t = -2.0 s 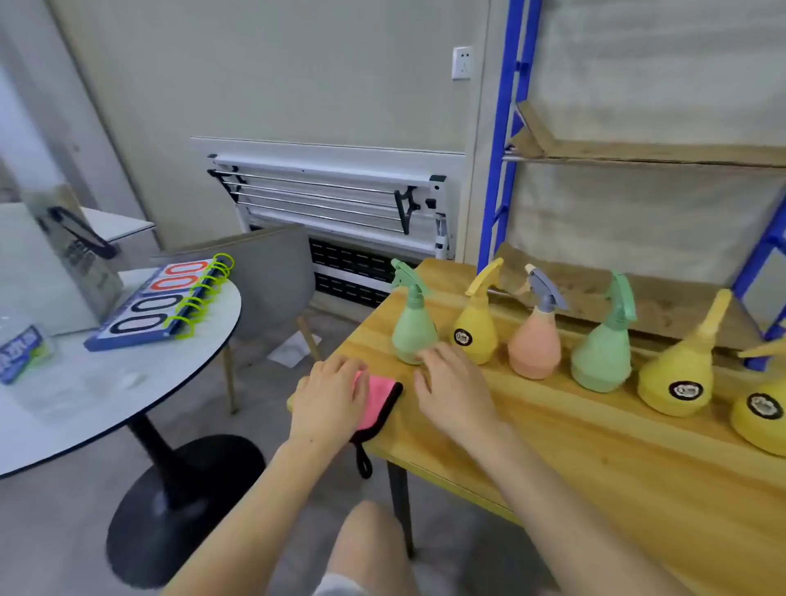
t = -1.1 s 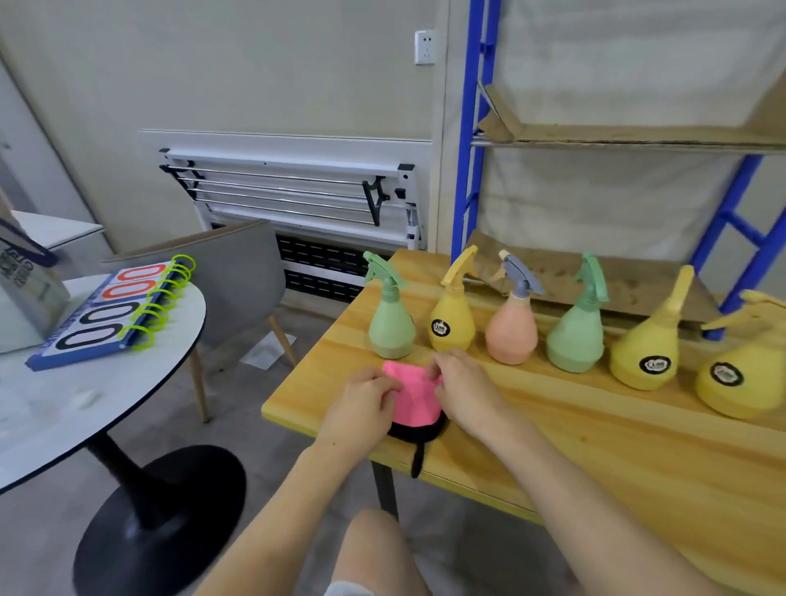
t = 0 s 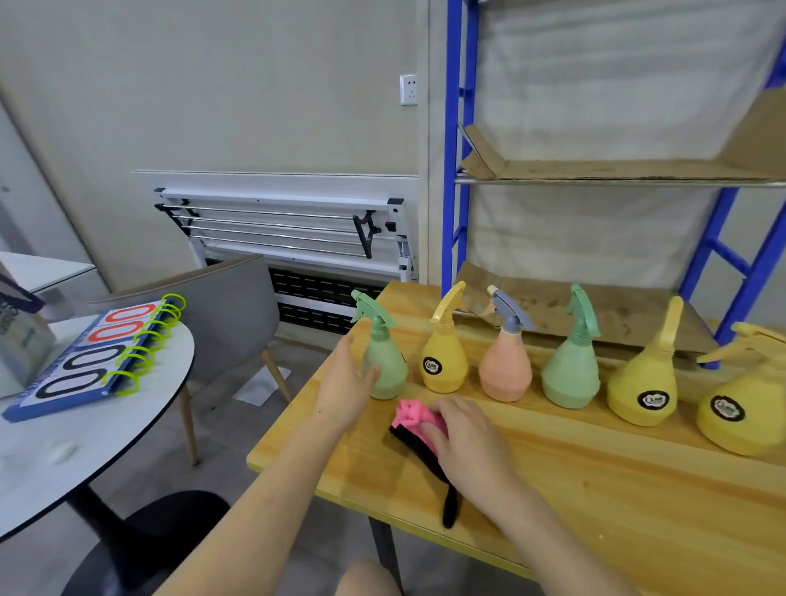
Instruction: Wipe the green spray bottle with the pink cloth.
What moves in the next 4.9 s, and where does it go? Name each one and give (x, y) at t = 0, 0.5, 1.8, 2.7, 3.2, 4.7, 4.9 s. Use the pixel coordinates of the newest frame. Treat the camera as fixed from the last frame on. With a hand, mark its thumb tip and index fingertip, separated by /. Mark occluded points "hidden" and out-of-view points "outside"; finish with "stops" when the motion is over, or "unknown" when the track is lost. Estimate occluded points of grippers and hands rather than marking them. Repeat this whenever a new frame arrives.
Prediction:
pink cloth with black trim: (418, 426) (445, 384) (402, 346) (373, 336) (385, 339) (447, 379) (442, 365)
green spray bottle: (383, 356) (383, 360) (399, 388) (398, 391) (398, 389) (401, 380) (402, 381)
left hand: (375, 364)/(350, 333) (391, 360)/(366, 331) (407, 383)/(381, 354) (402, 385)/(382, 354) (406, 385)/(385, 353) (399, 361)/(386, 344) (414, 352)/(405, 348)
right hand: (421, 417)/(423, 410) (447, 372)/(444, 368) (396, 346)/(407, 358) (365, 334)/(384, 343) (375, 338)/(392, 345) (445, 371)/(429, 366) (436, 356)/(425, 346)

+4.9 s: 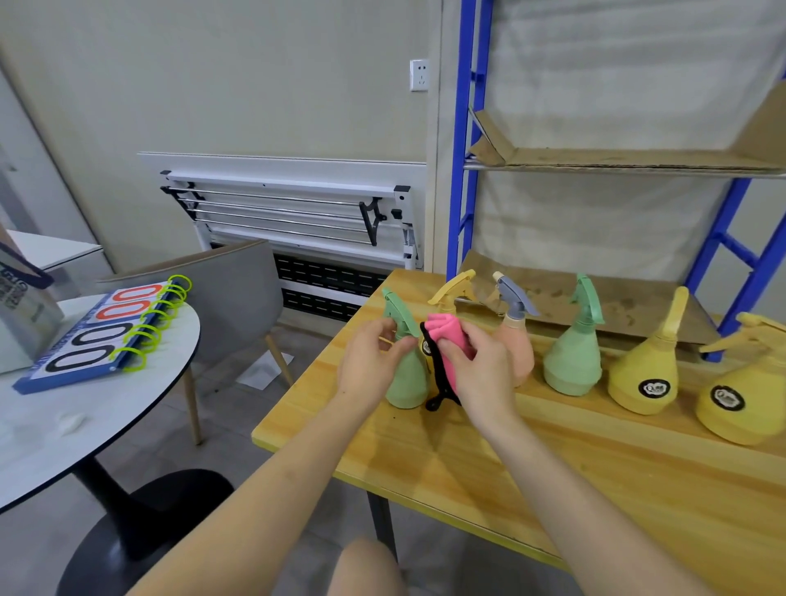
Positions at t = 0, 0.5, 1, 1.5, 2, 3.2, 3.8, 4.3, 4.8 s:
pink cloth with black trim: (446, 347) (425, 340) (412, 367) (420, 388) (405, 362) (411, 394) (414, 398) (409, 377) (405, 376)
green spray bottle: (405, 362) (394, 362) (392, 364) (397, 361) (394, 355) (383, 372) (385, 371) (388, 365) (389, 360)
left hand: (418, 334)/(409, 331) (394, 338)/(404, 325) (396, 335)/(405, 330) (397, 337)/(407, 333) (401, 337)/(398, 332) (375, 350)/(381, 341) (374, 352)/(378, 341) (379, 355)/(384, 339) (383, 342)/(391, 350)
right hand: (440, 338)/(430, 327) (425, 338)/(415, 316) (415, 362)/(409, 339) (422, 388)/(416, 373) (410, 354)/(405, 326) (413, 386)/(408, 393) (414, 388)/(416, 403) (412, 374)/(402, 371) (409, 369)/(398, 347)

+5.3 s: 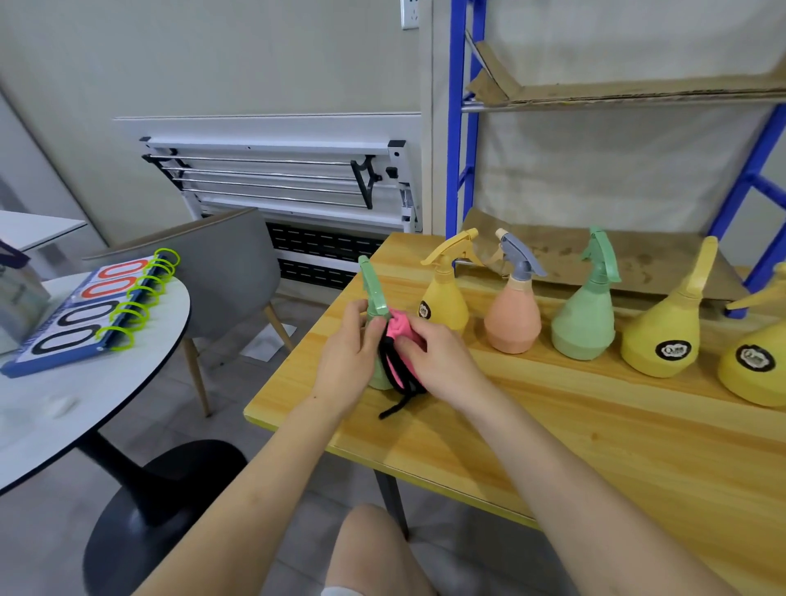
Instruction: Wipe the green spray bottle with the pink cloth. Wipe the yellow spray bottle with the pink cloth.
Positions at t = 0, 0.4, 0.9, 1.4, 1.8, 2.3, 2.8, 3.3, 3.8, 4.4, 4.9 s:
pink cloth with black trim: (395, 347) (394, 343) (403, 362) (406, 357) (410, 323) (420, 315) (421, 356) (449, 355) (469, 332) (483, 323) (518, 327)
green spray bottle: (378, 332) (377, 330) (378, 332) (352, 298) (359, 281) (365, 274) (381, 282) (383, 315) (382, 298) stops
left hand: (377, 314)/(377, 304) (372, 311)/(384, 314) (382, 316)/(384, 315) (327, 268)/(346, 266) (325, 264)/(345, 254) (325, 255)/(327, 251) (359, 270)/(376, 262) (380, 303)/(380, 290) (386, 279)/(378, 277) (398, 261)/(386, 248) (456, 282)/(422, 270)
right hand: (398, 333)/(382, 307) (396, 328)/(382, 312) (408, 346)/(392, 336) (408, 338)/(392, 314) (418, 302)/(400, 288) (429, 300)/(423, 268) (431, 321)/(413, 322) (448, 334)/(440, 320) (469, 316)/(463, 306) (486, 314)/(475, 295) (523, 318)/(518, 283)

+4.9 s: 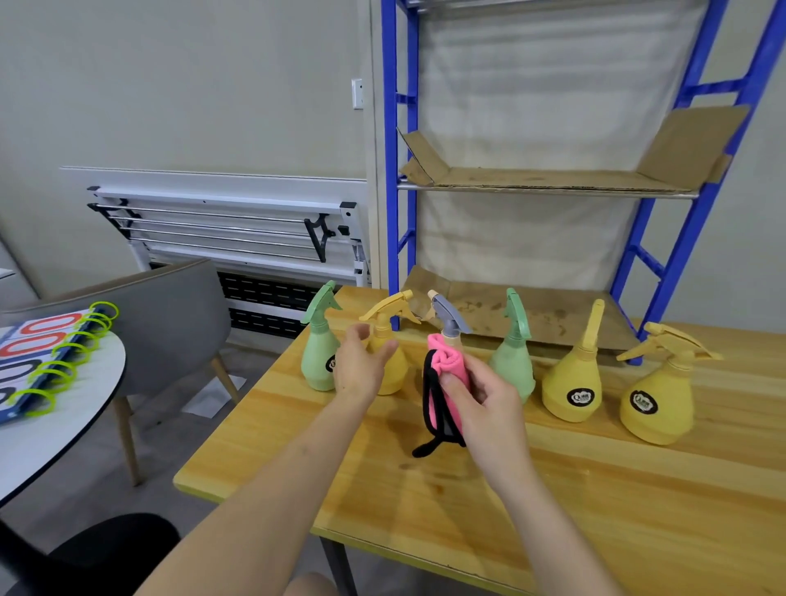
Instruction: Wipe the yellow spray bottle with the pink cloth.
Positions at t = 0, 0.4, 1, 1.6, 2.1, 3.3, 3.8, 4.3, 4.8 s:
pink cloth with black trim: (442, 382) (442, 367) (400, 351) (409, 357) (404, 358) (476, 370) (464, 376) (398, 357) (412, 357)
yellow spray bottle: (388, 355) (381, 382) (391, 412) (395, 416) (395, 419) (399, 412) (403, 407) stops
left hand: (395, 338)/(365, 326) (385, 365)/(366, 344) (400, 390)/(384, 371) (407, 393)/(390, 371) (407, 395)/(393, 379) (404, 398)/(387, 369) (412, 401)/(386, 367) (410, 393)/(396, 374) (410, 398)/(397, 376)
right hand: (446, 374)/(440, 343) (449, 359)/(440, 333) (404, 355)/(387, 343) (400, 365)/(393, 355) (388, 367)/(396, 354) (464, 351)/(456, 334) (464, 358)/(458, 334) (393, 361)/(381, 328) (397, 362)/(389, 342)

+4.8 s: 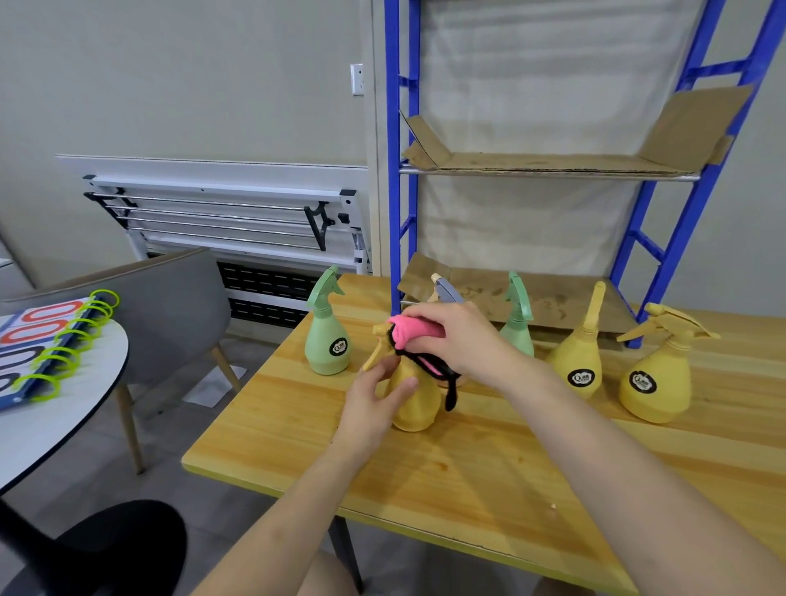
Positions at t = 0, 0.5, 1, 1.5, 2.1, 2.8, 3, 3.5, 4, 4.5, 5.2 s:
pink cloth with black trim: (416, 338) (408, 342) (412, 344) (426, 348) (468, 385) (430, 398) (418, 381) (418, 384) (429, 412) (422, 411) (405, 406)
yellow spray bottle: (414, 388) (412, 393) (414, 394) (410, 391) (412, 388) (405, 387) (400, 387) (398, 389) (401, 389) (393, 382) (382, 379)
left hand: (414, 379)/(400, 358) (417, 378)/(407, 364) (415, 378)/(403, 364) (410, 379)/(399, 356) (384, 369)/(352, 345) (403, 340)/(398, 325) (401, 340)/(395, 324) (398, 340)/(398, 324) (393, 336)/(400, 320) (411, 327)/(394, 300) (384, 328)/(393, 331)
right hand: (401, 343)/(394, 323) (387, 339)/(395, 330) (391, 341)/(394, 331) (410, 342)/(410, 338) (466, 369)/(457, 360) (425, 395)/(422, 361) (414, 378)/(412, 346) (418, 373)/(410, 367) (426, 413)/(424, 390) (421, 408)/(425, 370) (403, 405)/(402, 381)

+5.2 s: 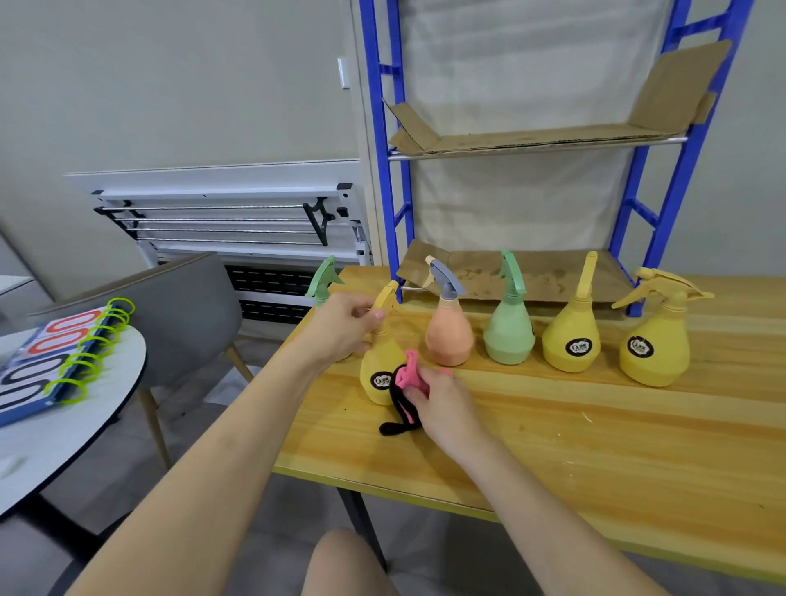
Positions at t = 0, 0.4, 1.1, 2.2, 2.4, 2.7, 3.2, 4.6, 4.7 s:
pink cloth with black trim: (408, 385) (404, 381) (411, 392) (419, 389) (418, 390) (409, 369) (410, 372) (417, 390) (406, 371)
left hand: (380, 311)/(390, 313) (376, 315)/(394, 314) (372, 315)/(395, 314) (386, 348)/(388, 340) (381, 346)/(387, 341) (384, 347)/(391, 335) (393, 351)/(382, 339) (383, 354)/(381, 338) (384, 353)/(383, 337)
right hand: (405, 384)/(403, 362) (402, 379)/(399, 349) (411, 388)/(406, 381) (417, 384)/(408, 377) (416, 379)/(417, 393) (406, 359)/(394, 342) (411, 361)/(399, 353) (413, 376)/(415, 389) (404, 359)/(397, 362)

